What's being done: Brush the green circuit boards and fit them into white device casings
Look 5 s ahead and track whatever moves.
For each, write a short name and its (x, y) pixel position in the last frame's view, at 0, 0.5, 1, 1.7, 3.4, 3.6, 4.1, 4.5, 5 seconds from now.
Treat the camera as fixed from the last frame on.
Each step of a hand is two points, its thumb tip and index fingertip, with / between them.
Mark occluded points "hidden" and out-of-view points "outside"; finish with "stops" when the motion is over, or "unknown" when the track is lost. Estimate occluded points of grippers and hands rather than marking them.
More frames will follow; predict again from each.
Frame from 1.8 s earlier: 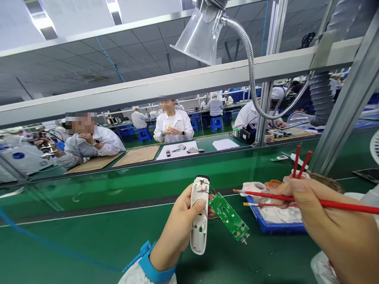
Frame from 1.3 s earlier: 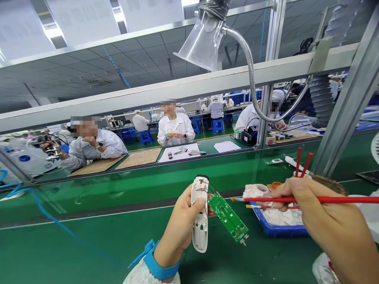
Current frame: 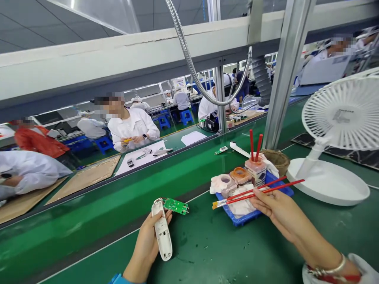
white casing with green circuit board: (162, 230) (164, 198) (165, 175) (166, 164) stops
white casing with green circuit board: (238, 149) (238, 149) (238, 149) hidden outside outside outside outside outside
red-handled brush: (259, 193) (258, 195) (261, 190) (266, 190) hidden hidden (267, 199) (259, 214) (256, 227)
left hand: (163, 212)/(162, 206) (165, 187)/(166, 182) unknown
right hand: (250, 190)/(256, 193) (255, 188)/(261, 190) (257, 180)/(255, 190) (258, 182)/(256, 191) unknown

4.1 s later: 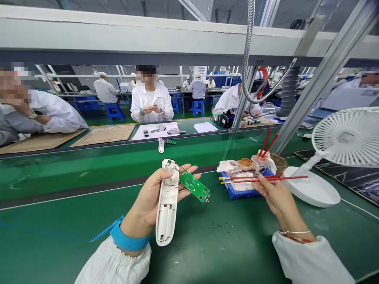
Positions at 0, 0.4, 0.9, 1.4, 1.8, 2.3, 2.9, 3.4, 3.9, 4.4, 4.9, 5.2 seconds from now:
white casing with green circuit board: (168, 202) (174, 206) (185, 198) (184, 186) (183, 185) (184, 170) (184, 169) (188, 174) (187, 186) (195, 188) stops
red-handled brush: (265, 179) (257, 185) stops
left hand: (177, 172)/(188, 165) (181, 179)/(196, 164) (189, 171)/(196, 176) (191, 172)/(195, 169) (189, 170)/(192, 174) (181, 173)/(186, 160) (180, 180)/(192, 167) (191, 184)/(197, 171) (186, 179)/(196, 175) (189, 173)/(179, 158) (195, 173)/(184, 156) (195, 174)/(184, 156)
right hand: (256, 171)/(261, 177) (246, 177)/(253, 192) (202, 181)/(204, 184) (203, 174)/(205, 178) (200, 177)/(201, 182) (202, 188)/(191, 180) (192, 181)/(188, 172) (195, 173)/(198, 177) (187, 182)/(195, 179) (194, 177)/(200, 163) stops

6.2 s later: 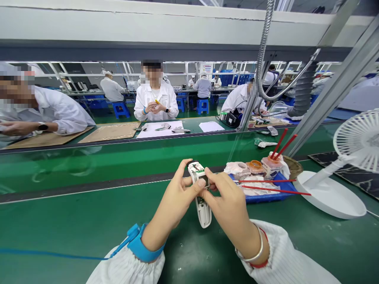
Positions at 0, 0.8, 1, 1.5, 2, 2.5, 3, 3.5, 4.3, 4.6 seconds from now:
left hand: (205, 178)/(195, 160) (197, 175)/(187, 160) (196, 174)/(186, 161) (198, 179)/(194, 163) (198, 183)/(197, 170) (197, 185)/(200, 169) (197, 184)/(207, 183) (197, 184)/(208, 182) (196, 182)/(203, 185) (195, 182)/(204, 182)
right hand: (203, 184)/(202, 171) (195, 191)/(197, 185) (193, 192)/(191, 202) (194, 195)/(192, 202) (195, 197)/(199, 209) (198, 198)/(210, 177) (202, 201)/(208, 184) (201, 201)/(206, 185) stops

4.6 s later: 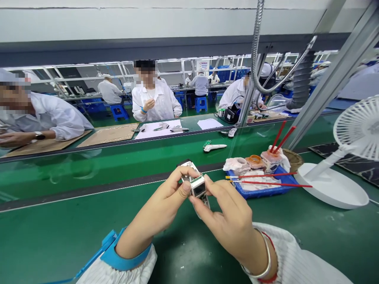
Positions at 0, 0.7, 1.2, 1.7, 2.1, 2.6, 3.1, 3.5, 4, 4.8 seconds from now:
white casing with green circuit board: (197, 188) (210, 191) (207, 200) (198, 192) (192, 192) (200, 175) (203, 146) (195, 146) stops
white casing with green circuit board: (215, 147) (215, 147) (215, 147) (215, 147) (215, 147) (215, 147) (215, 147) (179, 139) (164, 143) (189, 167)
red-handled brush: (269, 183) (269, 183) (269, 183) (269, 183) (269, 183) (269, 183) (269, 183) (273, 183) (266, 158) (265, 148)
left hand: (191, 180)/(201, 180) (191, 173)/(195, 164) (200, 175)/(185, 156) (195, 169)/(179, 155) (196, 171)/(194, 169) (199, 156)/(200, 159) (199, 142)/(196, 141) (173, 153)/(170, 151) (164, 154)/(158, 147) (192, 169)/(193, 164)
right hand: (198, 198)/(201, 181) (198, 192)/(201, 175) (199, 185)/(198, 175) (193, 187)/(198, 169) (193, 186)/(194, 188) (197, 178)/(199, 177) (261, 185)/(255, 183) (265, 178)/(265, 184) (251, 170)/(262, 165) (229, 158)/(231, 156)

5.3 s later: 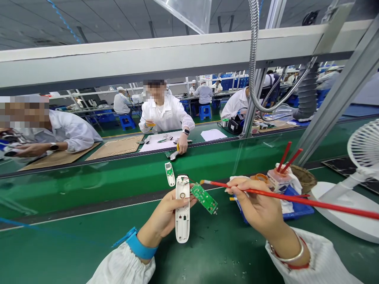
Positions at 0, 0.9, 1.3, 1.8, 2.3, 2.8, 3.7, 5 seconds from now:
white casing with green circuit board: (182, 209) (186, 198) (198, 204) (189, 203) (192, 219) (197, 218) (191, 196) (201, 225)
red-handled brush: (287, 199) (263, 185) (249, 201) (261, 198) (272, 205) stops
left hand: (191, 199)/(192, 189) (191, 189)/(187, 174) (194, 190)/(190, 175) (191, 189)/(182, 173) (200, 197)/(191, 176) (199, 210)/(195, 180) (193, 202)/(204, 191) (204, 206)/(210, 189)
right hand: (235, 191)/(237, 189) (259, 183)/(266, 189) (250, 187)/(261, 187) (265, 189)/(285, 190) (259, 196)/(262, 203) (229, 220)/(217, 223) (205, 211)/(203, 199) (204, 203)/(210, 194)

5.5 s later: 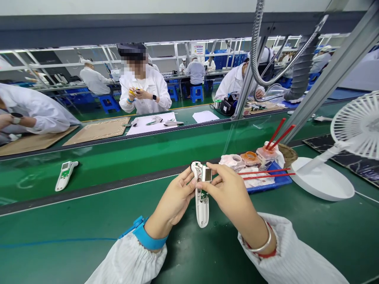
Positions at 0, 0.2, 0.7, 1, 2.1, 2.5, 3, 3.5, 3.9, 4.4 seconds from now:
left hand: (201, 177)/(202, 162) (201, 178)/(202, 162) (198, 175)/(202, 163) (205, 182)/(201, 169) (204, 178)/(194, 177) (206, 180)/(195, 177) (208, 175)/(204, 175) (206, 175)/(201, 174) (207, 179)/(201, 175) (202, 175)/(200, 179)
right hand: (197, 181)/(204, 165) (197, 183)/(203, 166) (199, 184)/(200, 167) (200, 187)/(195, 172) (199, 195)/(192, 197) (200, 197)/(193, 198) (198, 186)/(195, 186) (198, 188)/(196, 193) (195, 193)/(194, 191) (197, 187)/(191, 185)

